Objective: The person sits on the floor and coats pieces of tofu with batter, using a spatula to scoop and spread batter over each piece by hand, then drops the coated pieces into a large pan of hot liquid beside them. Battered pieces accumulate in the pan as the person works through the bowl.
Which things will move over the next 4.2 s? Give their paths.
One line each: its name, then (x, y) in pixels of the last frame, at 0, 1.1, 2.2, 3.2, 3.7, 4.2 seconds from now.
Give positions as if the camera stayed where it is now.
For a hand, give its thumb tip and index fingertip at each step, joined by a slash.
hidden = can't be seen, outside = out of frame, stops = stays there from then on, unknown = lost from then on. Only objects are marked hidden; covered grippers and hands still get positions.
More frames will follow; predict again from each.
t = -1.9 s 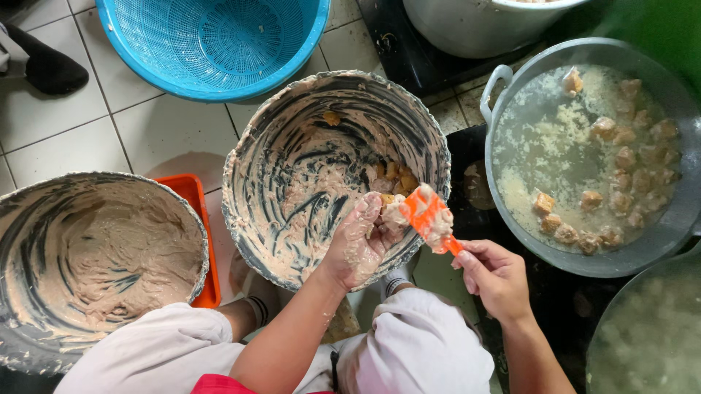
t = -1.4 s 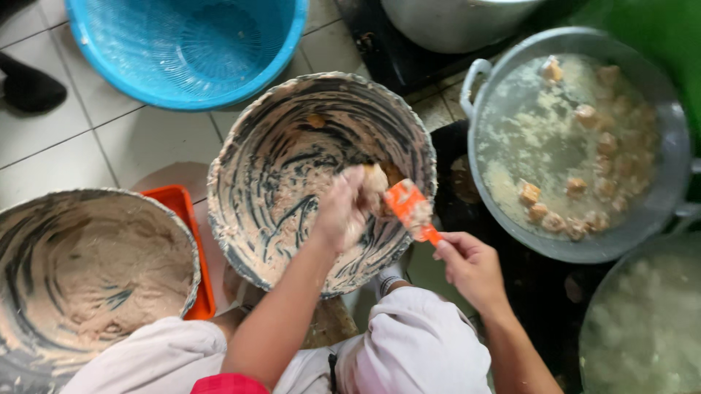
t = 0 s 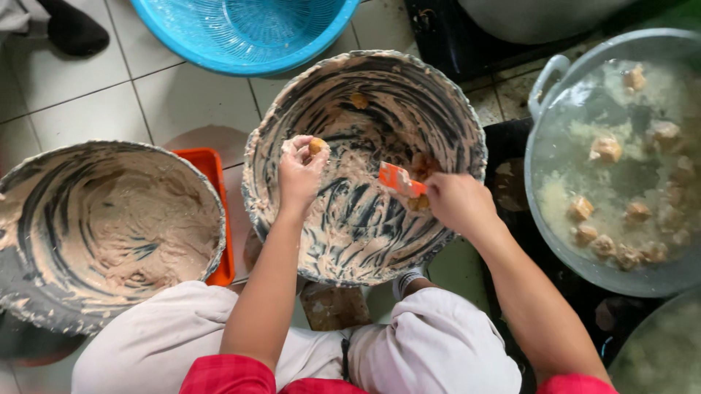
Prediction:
orange spatula: (402, 181) (378, 191) (400, 150) (408, 152) (493, 164) (495, 165)
tofu piece: (318, 146) (321, 169) (396, 194) (406, 196) (350, 127) (350, 127)
left hand: (326, 150)/(313, 137) (307, 174)/(305, 166) (394, 198)/(397, 184) (394, 199)/(393, 193) (407, 153)/(398, 128) (422, 171)/(423, 171)
right hand: (428, 187)/(426, 187) (409, 204)/(402, 201) (411, 196)/(417, 182) (425, 194)/(428, 181) (498, 210)/(499, 202) (480, 218)/(493, 200)

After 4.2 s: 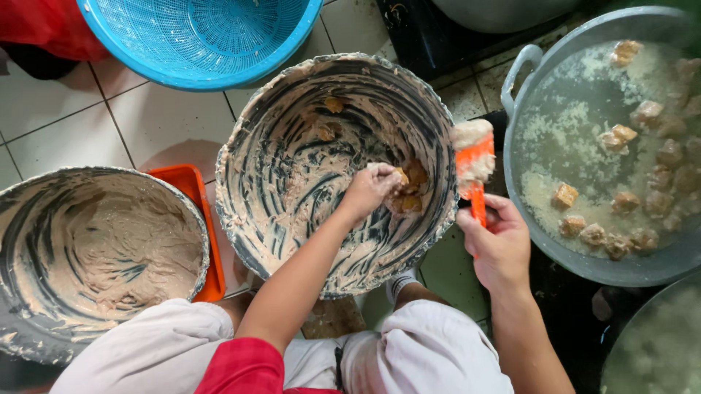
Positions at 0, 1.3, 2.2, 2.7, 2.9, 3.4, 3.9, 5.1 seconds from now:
orange spatula: (474, 162) (421, 180) (455, 201) (438, 204) (411, 208) (467, 206) (475, 248) (371, 175)
tofu piece: (399, 176) (388, 199) (384, 208) (389, 205) (391, 237) (396, 207) (596, 146) (596, 146)
left hand: (403, 171)/(404, 171) (384, 186)/(384, 195) (359, 186)/(368, 188) (390, 201)/(387, 201) (388, 205)/(399, 197) (366, 192)/(386, 191) (524, 108)/(523, 100) (291, 181)/(278, 189)
right hand: (463, 218)/(475, 198) (442, 222)/(440, 212) (481, 237)/(481, 224) (464, 239)/(465, 228) (452, 237)/(441, 228) (498, 240)/(493, 229) (495, 285)/(498, 268) (388, 163)/(397, 162)

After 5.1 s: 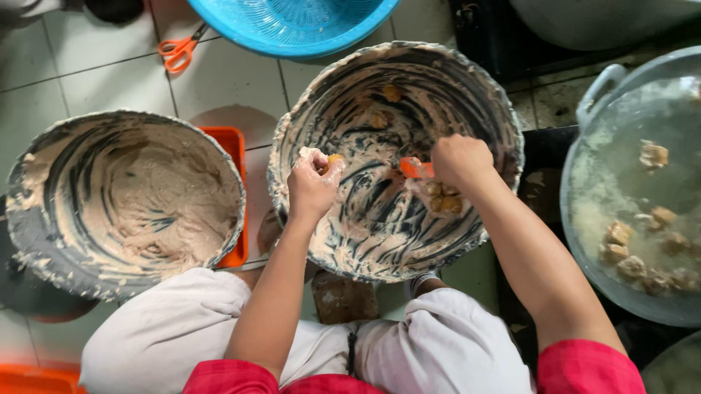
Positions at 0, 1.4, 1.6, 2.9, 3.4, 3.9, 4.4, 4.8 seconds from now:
orange spatula: (416, 169) (445, 153) (451, 149) (494, 214) (500, 209) (482, 255) (525, 255) (476, 203)
tofu piece: (334, 162) (432, 196) (447, 200) (458, 201) (452, 206) (579, 177) (666, 195) (666, 195)
tofu piece: hidden hidden hidden hidden hidden hidden (434, 181) (403, 174)
left hand: (340, 161)/(325, 166) (422, 190)/(419, 193) (433, 200)/(436, 201) (432, 198)/(430, 193) (412, 188)/(419, 188) (532, 155)/(542, 151) (427, 188)/(434, 183) (407, 176)/(403, 165)
right hand: (437, 160)/(445, 161) (443, 210)/(456, 188) (445, 203)/(459, 183) (524, 252)/(519, 243) (531, 249)/(528, 240) (495, 279)/(496, 266) (529, 297)/(535, 283) (508, 233)/(506, 228)

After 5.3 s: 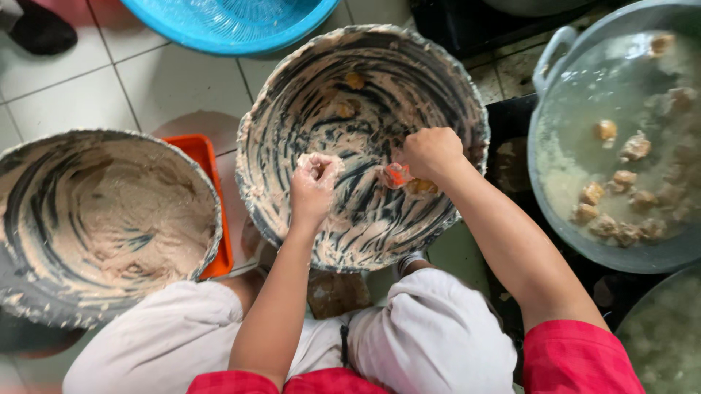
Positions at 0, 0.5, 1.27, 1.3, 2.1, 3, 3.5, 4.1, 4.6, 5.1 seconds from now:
orange spatula: (396, 174) (338, 229) (386, 144) (383, 136) (404, 136) (438, 175) (449, 181) (415, 189) (376, 227) (340, 231)
tofu piece: (321, 167) (297, 176) (366, 167) (371, 169) (403, 177) (407, 172) (410, 171) (353, 159) (333, 181) (321, 178)
left hand: (336, 164)/(334, 163) (309, 174)/(298, 168) (371, 176)/(363, 166) (376, 178)/(367, 169) (401, 188)/(396, 185) (404, 171)/(399, 170) (409, 170)/(415, 166) (347, 164)/(344, 164) (331, 191)/(321, 191) (319, 187)/(312, 189)
right hand: (416, 167)/(421, 160) (359, 216)/(353, 215) (410, 187)/(411, 169) (404, 189)/(409, 167) (414, 185)/(424, 169) (458, 212)/(459, 203) (480, 219)/(477, 210) (456, 208)/(451, 203) (383, 207)/(384, 206) (358, 213)/(351, 216)

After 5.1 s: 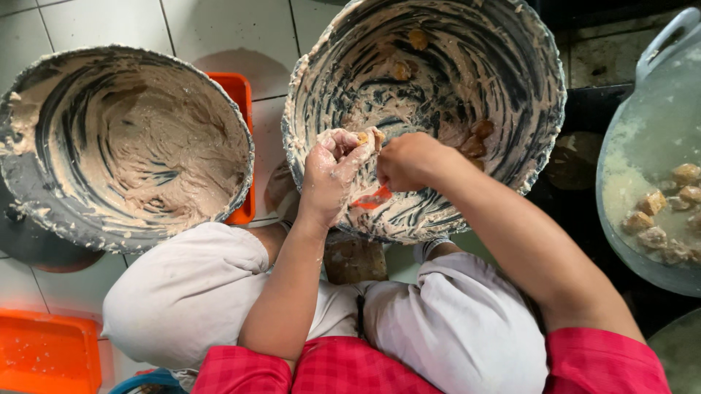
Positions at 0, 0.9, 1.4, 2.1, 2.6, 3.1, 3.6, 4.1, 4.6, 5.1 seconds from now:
orange spatula: (372, 198) (450, 155) (477, 182) (489, 169) (462, 201) (488, 144) (442, 144) (441, 160) (435, 157) (414, 144)
tofu piece: (367, 139) (405, 148) (439, 149) (440, 170) (577, 125) (622, 129) (674, 134) stops
left hand: (366, 148)/(359, 149) (401, 148)/(396, 146) (420, 152)/(423, 142) (439, 159)/(449, 156) (575, 111)/(586, 103) (484, 168)/(479, 168) (446, 157)/(441, 171) (441, 173)/(428, 183) (433, 165)/(417, 178) (412, 155)/(396, 170)
right hand: (395, 183)/(386, 185) (491, 181)/(488, 177) (530, 206)/(518, 201) (532, 200)/(532, 189) (477, 216)/(470, 202) (501, 193)/(499, 189) (679, 332)/outside (674, 340)/outside outside outside

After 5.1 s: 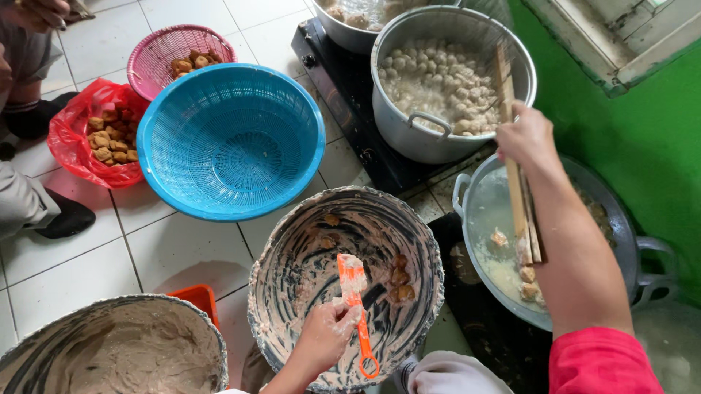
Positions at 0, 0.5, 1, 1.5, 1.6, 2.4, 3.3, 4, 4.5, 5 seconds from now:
orange spatula: (355, 301) (348, 296) (349, 294) (344, 291) (345, 291) (347, 303) (351, 310) (348, 313) (354, 314) (335, 304)
wire skimmer with wooden handle: (509, 115) (494, 114) (517, 103) (488, 118) (480, 118) (477, 124) (453, 125) (283, 167) (325, 94) outside
scoop of boiled meatballs: (440, 85) (440, 85) (440, 85) (440, 85) (440, 85) (452, 65) (407, 36) (236, 146) (231, 159) (231, 159)
left hand: (356, 310)/(349, 325) (349, 312)/(347, 326) (351, 314)/(347, 323) (348, 312)/(345, 320) (347, 313)/(343, 320) (345, 324)/(341, 328) (351, 327)/(343, 334) (348, 344)/(335, 349) (353, 341)/(339, 346) (334, 333)/(323, 340)
right hand: (502, 130)/(501, 117) (488, 132)/(484, 123) (511, 124)/(510, 107) (473, 116)/(473, 123) (471, 118)/(468, 125) (490, 126)/(481, 129) (476, 143)/(466, 152) (275, 189)/(279, 190) (325, 135)/(326, 111) (383, 47)/(380, 22)

